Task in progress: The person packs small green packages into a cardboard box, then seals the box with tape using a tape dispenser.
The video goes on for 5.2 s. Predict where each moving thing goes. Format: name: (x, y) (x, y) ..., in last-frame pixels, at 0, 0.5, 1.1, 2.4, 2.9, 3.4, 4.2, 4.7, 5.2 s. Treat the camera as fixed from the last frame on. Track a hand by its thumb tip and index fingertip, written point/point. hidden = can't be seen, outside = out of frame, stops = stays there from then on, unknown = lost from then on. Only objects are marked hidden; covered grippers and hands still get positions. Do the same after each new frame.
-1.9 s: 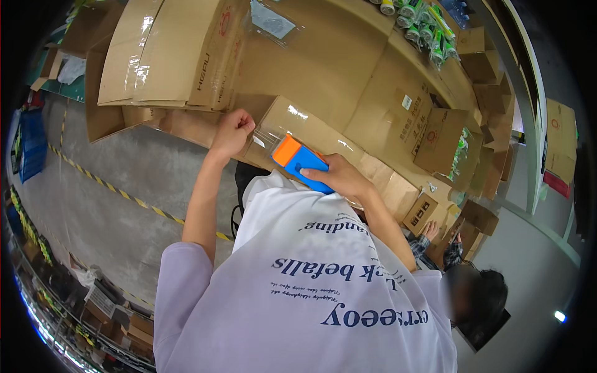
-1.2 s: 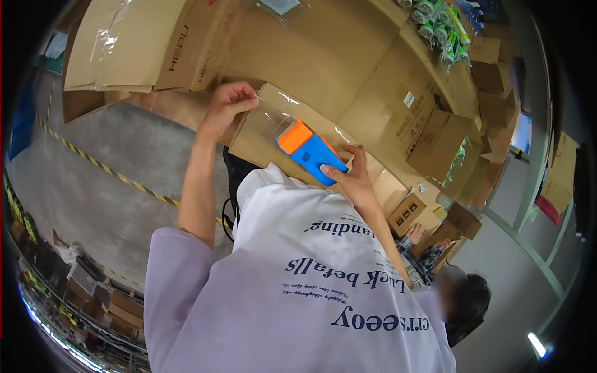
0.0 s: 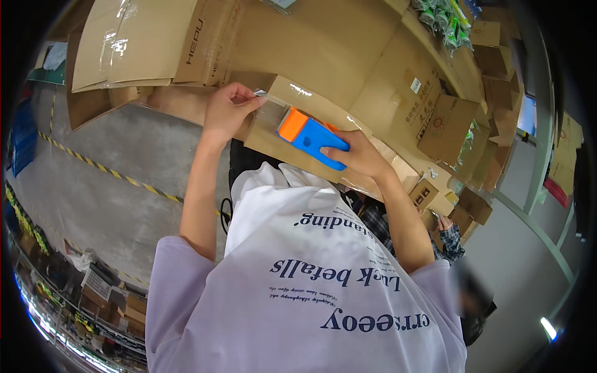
blue and orange tape dispenser: (312, 137) (318, 146) (315, 145) (318, 146) (319, 146) (322, 148) (352, 208) (344, 205) (344, 201)
taped brown cardboard box: (298, 126) (298, 126) (298, 126) (305, 124) (323, 134) (332, 133) (359, 153) (350, 156) (355, 158)
left hand: (263, 98)/(254, 99) (237, 97)/(231, 102) (243, 98)/(239, 103) (258, 97)/(249, 99) (260, 137)/(285, 87) (272, 115)/(323, 85) (270, 114)/(316, 81) (263, 109)/(307, 75) (268, 112)/(312, 77)
right hand: (323, 151)/(325, 148) (324, 155)/(328, 153) (321, 157)/(329, 158) (323, 156)/(332, 159) (322, 158)/(325, 151) (325, 157)/(322, 162) (352, 221)/(350, 214) (344, 217)/(346, 215) (343, 211)/(346, 209)

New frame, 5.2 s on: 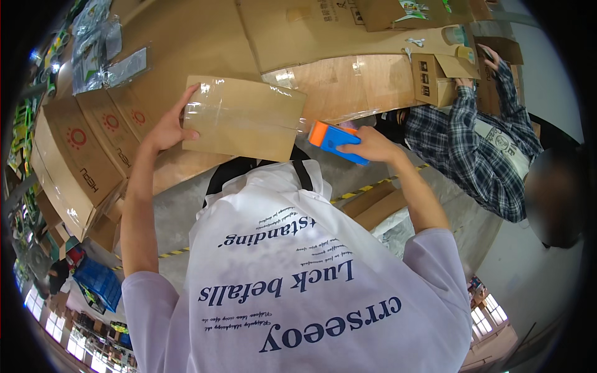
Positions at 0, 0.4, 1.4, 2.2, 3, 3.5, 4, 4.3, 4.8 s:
blue and orange tape dispenser: (337, 142) (330, 125) (339, 88) stops
taped brown cardboard box: (243, 117) (239, 116) (242, 122) (215, 120) (222, 115) (220, 108) (207, 85) (211, 88) (210, 96)
left hand: (196, 138)/(199, 85) (199, 136)/(201, 84) (177, 105)/(192, 100) (167, 140)/(183, 126) (210, 156)/(204, 141) (165, 128)/(189, 117) (154, 133)/(163, 113) (169, 126)/(180, 115) (154, 127)/(179, 112)
right hand: (341, 152)/(350, 147) (327, 132)/(336, 118) (312, 91)/(280, 93) (204, 65)/(222, 37) (218, 69)/(216, 38) (267, 61)/(264, 72) (252, 33)/(248, 42) (247, 39)/(244, 51) (246, 42)/(254, 55)

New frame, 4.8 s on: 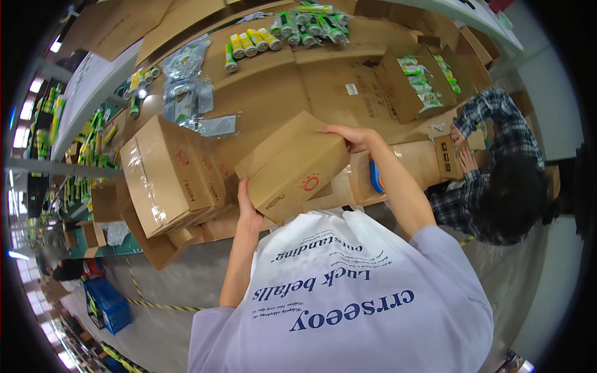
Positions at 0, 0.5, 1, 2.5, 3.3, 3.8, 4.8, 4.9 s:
taped brown cardboard box: (292, 166) (221, 156) (122, 180) (142, 174) stops
cardboard box of green packages: (413, 84) (413, 84) (413, 84) (413, 84) (368, 79) (284, 175) (291, 181) (289, 180)
left hand: (246, 176)/(264, 172) (209, 224)/(173, 219) (130, 257)/(137, 246) (306, 201)/(301, 200) (274, 213)/(271, 214) (253, 226)/(249, 216) (308, 185)/(298, 181) (307, 182)/(297, 181)
right hand: (322, 131)/(323, 142) (274, 64)/(248, 85) (98, 86)/(104, 104) (387, 110)/(393, 101) (349, 91)/(353, 90) (294, 222)/(294, 220) (362, 176)/(366, 164) (365, 171)/(369, 161)

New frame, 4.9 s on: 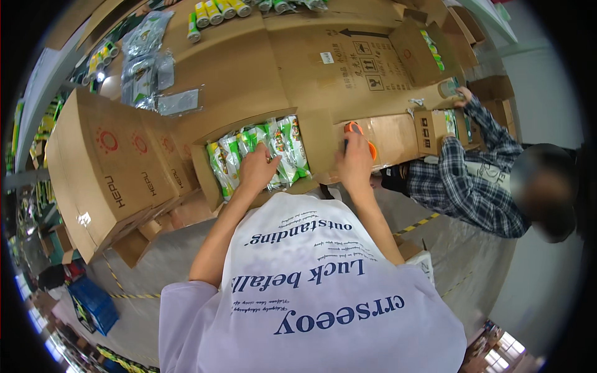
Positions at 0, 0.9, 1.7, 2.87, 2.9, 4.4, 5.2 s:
left hand: (279, 158)/(267, 158) (276, 150)/(267, 158) (274, 151)/(266, 158) (270, 151)/(266, 158) (268, 152)/(265, 158) (286, 184)/(276, 148) (262, 156)/(252, 160)
right hand: (343, 145)/(347, 135) (296, 145)/(298, 148) (293, 145)/(310, 124) (300, 166)/(293, 131) (299, 164)/(294, 131) (288, 165)/(274, 129) (296, 181)/(283, 139)

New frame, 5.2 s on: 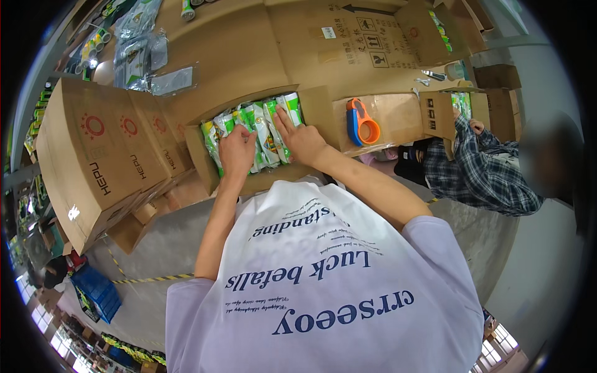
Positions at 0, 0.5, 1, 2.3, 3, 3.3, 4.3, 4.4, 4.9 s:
green and white package: (263, 135) (263, 135) (263, 135) (259, 132) (259, 136) (247, 136) stops
left hand: (258, 133)/(248, 138) (264, 143)/(254, 144) (271, 159)/(263, 142) (251, 129)/(242, 134) (239, 138)/(233, 138) (239, 142)/(225, 137) (260, 162)/(247, 152) (259, 160)/(247, 150) (225, 146)/(217, 151)
right hand: (294, 159)/(280, 115) (289, 156)/(278, 134) (277, 137)/(272, 120) (262, 135)/(259, 126) (252, 138)/(270, 133) (240, 140)/(256, 125) (256, 147)/(241, 111) (256, 145)/(241, 110) (247, 155)/(231, 133)

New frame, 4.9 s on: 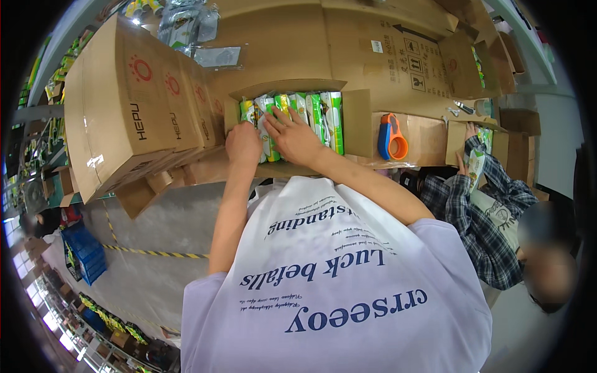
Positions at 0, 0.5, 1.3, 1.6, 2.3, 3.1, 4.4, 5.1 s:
green and white package: (248, 123) (247, 124) (255, 125) (249, 123) (252, 128) (261, 128) (261, 128) hidden
left hand: (259, 132)/(250, 135) (253, 144)/(251, 136) (258, 153)/(249, 140) (256, 149)/(250, 141) (251, 155)/(248, 148) (256, 142)/(253, 126) (297, 130)/(302, 114) (290, 167)/(293, 128)
right hand: (278, 146)/(268, 120) (278, 141)/(272, 126) (246, 130)/(269, 133) (252, 124)/(255, 102) (262, 135)/(254, 119) (357, 111)/(359, 110) (334, 131)/(338, 109) (307, 163)/(299, 123)

